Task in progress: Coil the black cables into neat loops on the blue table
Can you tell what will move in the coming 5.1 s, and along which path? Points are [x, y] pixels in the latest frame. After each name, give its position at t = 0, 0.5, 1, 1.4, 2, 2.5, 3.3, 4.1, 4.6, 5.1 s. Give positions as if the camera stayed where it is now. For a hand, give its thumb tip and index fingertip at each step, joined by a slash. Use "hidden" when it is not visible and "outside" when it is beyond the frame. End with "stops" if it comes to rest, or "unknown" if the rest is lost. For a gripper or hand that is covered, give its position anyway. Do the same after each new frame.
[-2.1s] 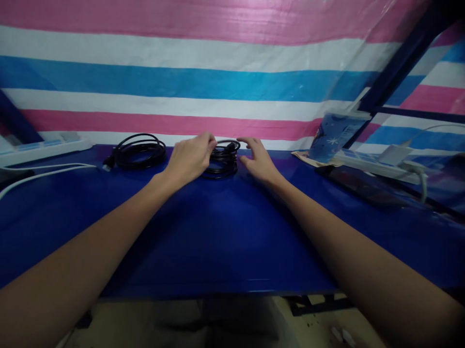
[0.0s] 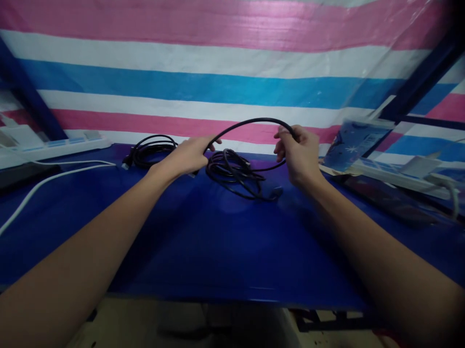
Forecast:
thick black HDMI cable: [248, 159] [248, 161] [248, 164] [234, 158] [238, 160] [245, 165] [247, 162] [250, 160] [243, 180] [235, 185]
left hand: [206, 159]/[222, 145] [236, 158]/[226, 155] [214, 167]/[219, 164] [207, 121]/[215, 141] [226, 139]/[234, 156] [224, 169]/[230, 158] [222, 135]/[222, 143] [235, 138]/[239, 152] [219, 155]/[224, 147] [226, 152]/[220, 153]
right hand: [278, 128]/[275, 137] [271, 128]/[263, 149] [288, 123]/[280, 144] [252, 146]/[252, 155] [259, 127]/[251, 158] [275, 121]/[276, 158] [291, 117]/[275, 132] [282, 121]/[271, 135] [252, 158]/[249, 164] [238, 176]/[222, 152]

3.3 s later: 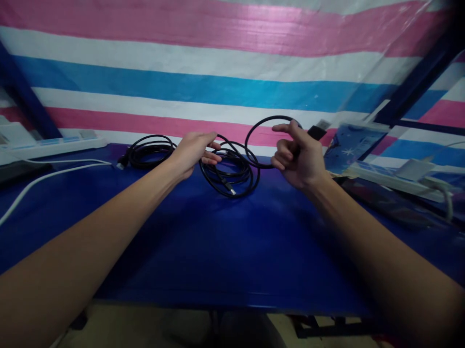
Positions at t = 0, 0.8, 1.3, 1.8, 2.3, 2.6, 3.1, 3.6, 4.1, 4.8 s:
thick black HDMI cable: [246, 162] [248, 160] [241, 180] [233, 185] [227, 184] [237, 175] [232, 173] [232, 176] [236, 195] [240, 192]
left hand: [220, 134]/[220, 143] [233, 137]/[237, 152] [217, 155]/[222, 147] [224, 151]/[218, 153] [225, 147]/[218, 146] [236, 150]/[234, 136] [231, 126]/[237, 139] [243, 147]/[225, 153] [244, 162]/[240, 152] [241, 164]/[239, 142]
right hand: [290, 117]/[274, 132] [280, 121]/[269, 135] [250, 158]/[247, 163] [236, 176]/[220, 152] [230, 176]/[235, 181] [244, 174]/[240, 164] [225, 162]/[227, 160] [247, 136]/[252, 131] [238, 146]/[239, 145] [252, 133]/[246, 149]

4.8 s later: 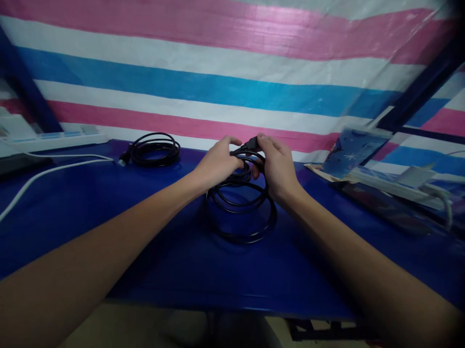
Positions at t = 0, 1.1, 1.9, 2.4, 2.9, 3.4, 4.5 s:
thick black HDMI cable: [241, 193] [242, 167] [261, 162] [233, 157] [233, 173] [275, 146] [236, 184]
left hand: [243, 165]/[242, 143] [240, 135]/[247, 140] [252, 152]/[251, 156] [219, 137]/[222, 139] [231, 149]/[223, 148] [259, 149]/[268, 154] [244, 168]/[238, 167]
right hand: [256, 134]/[250, 150] [262, 132]/[255, 158] [273, 136]/[271, 139] [238, 155]/[236, 160] [246, 153]/[244, 152] [305, 128]/[305, 132] [244, 161]/[246, 163]

